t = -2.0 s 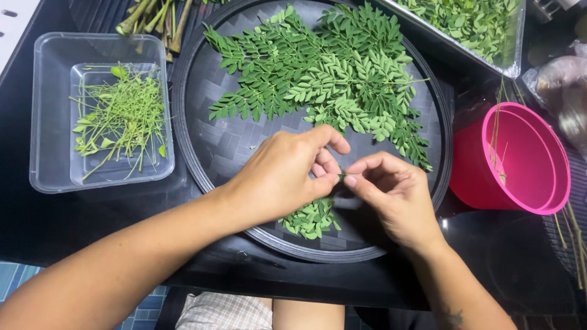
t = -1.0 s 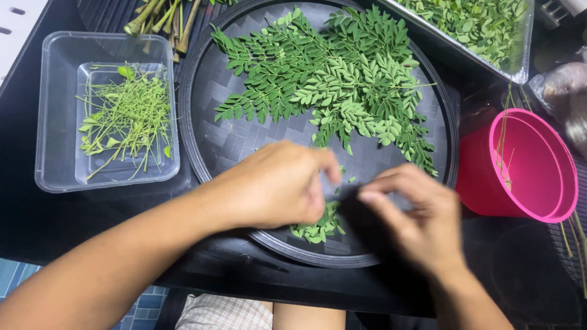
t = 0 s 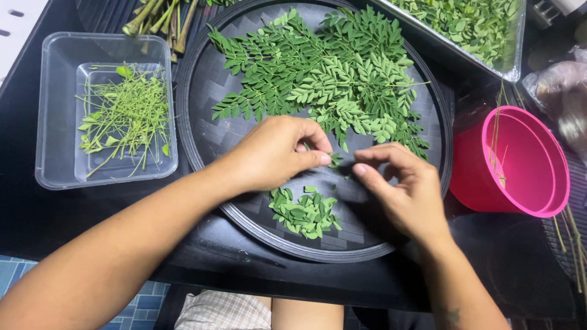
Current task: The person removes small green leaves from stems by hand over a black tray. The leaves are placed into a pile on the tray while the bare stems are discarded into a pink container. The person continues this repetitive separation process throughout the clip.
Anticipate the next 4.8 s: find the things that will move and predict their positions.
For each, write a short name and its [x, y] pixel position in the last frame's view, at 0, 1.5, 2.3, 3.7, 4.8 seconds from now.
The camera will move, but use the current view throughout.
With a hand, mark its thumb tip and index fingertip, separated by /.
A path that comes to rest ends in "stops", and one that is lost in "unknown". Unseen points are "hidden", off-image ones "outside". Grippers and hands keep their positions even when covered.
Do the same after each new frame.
small green leaf sprig: [334, 160] [349, 180] hidden hidden hidden
left hand: [328, 161]/[325, 152] [338, 184]/[337, 175] [217, 107]/[209, 94] [295, 164]/[297, 159] [333, 162]/[328, 140]
right hand: [360, 170]/[361, 158] [360, 184]/[360, 184] [332, 194]/[322, 175] [347, 187]/[339, 173] [377, 138]/[380, 118]

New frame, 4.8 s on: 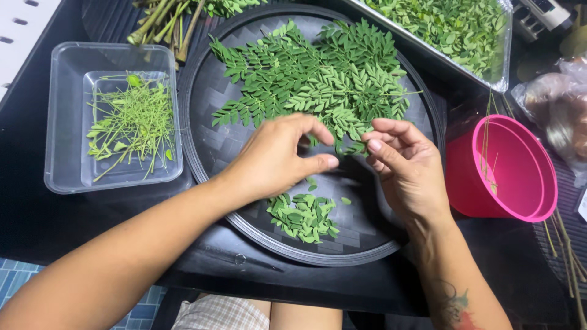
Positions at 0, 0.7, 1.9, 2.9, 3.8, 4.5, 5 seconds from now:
small green leaf sprig: [354, 148] [358, 173] [343, 170] [344, 175] [339, 188] hidden hidden
left hand: [333, 165]/[328, 143] [340, 169]/[336, 161] [334, 173]/[329, 162] [330, 174]/[326, 167] [331, 187]/[327, 179] [163, 113]/[143, 87] [313, 164]/[309, 149]
right hand: [374, 141]/[377, 122] [378, 147]/[348, 140] [345, 174]/[347, 145] [352, 182]/[355, 174] [343, 195]/[348, 187] [342, 179]/[334, 168] [359, 173]/[352, 165]

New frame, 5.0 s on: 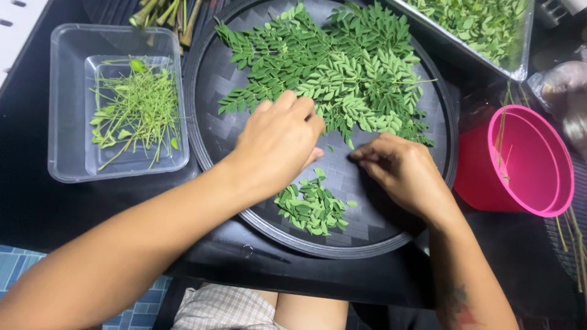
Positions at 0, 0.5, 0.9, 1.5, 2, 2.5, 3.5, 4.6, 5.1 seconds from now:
small green leaf sprig: hidden hidden [345, 145] [359, 151] [344, 154] [340, 160] hidden hidden hidden
left hand: [317, 155]/[313, 139] [311, 132]/[307, 127] [331, 143]/[323, 138] [345, 152]/[339, 148] [329, 154]/[328, 147] [318, 158]/[316, 153] [322, 147]/[323, 148] [345, 147]/[346, 147] [352, 148]/[358, 156]
right hand: [364, 165]/[356, 157] [366, 151]/[364, 143] [353, 166]/[358, 131] [357, 159]/[356, 147] [363, 157]/[362, 153] [354, 174]/[357, 168] [503, 147]/[510, 142] [353, 181]/[346, 175] [357, 170]/[356, 173]

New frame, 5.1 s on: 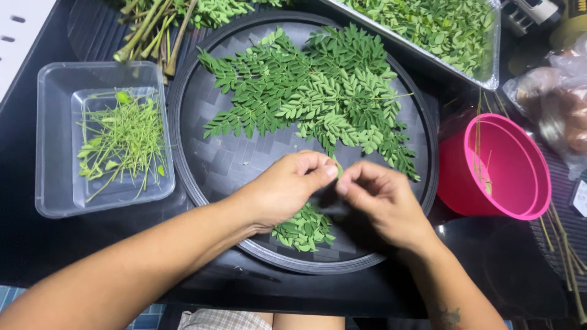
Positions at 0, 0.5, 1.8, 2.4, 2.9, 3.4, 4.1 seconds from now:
small green leaf sprig: [338, 171] [466, 170] stops
small green leaf sprig: hidden hidden [330, 169] [336, 182] [337, 191] hidden hidden
left hand: [334, 167]/[342, 174] [316, 168]/[311, 162] [338, 175]/[334, 167] [318, 190]/[317, 183] [332, 197]/[331, 189] [288, 174]/[289, 169] [250, 129]/[247, 115]
right hand: [340, 188]/[340, 191] [478, 159]/[482, 153] [345, 176]/[343, 175] [356, 185]/[356, 184] [346, 194]/[346, 194] [334, 213]/[334, 209] [354, 141]/[358, 138]

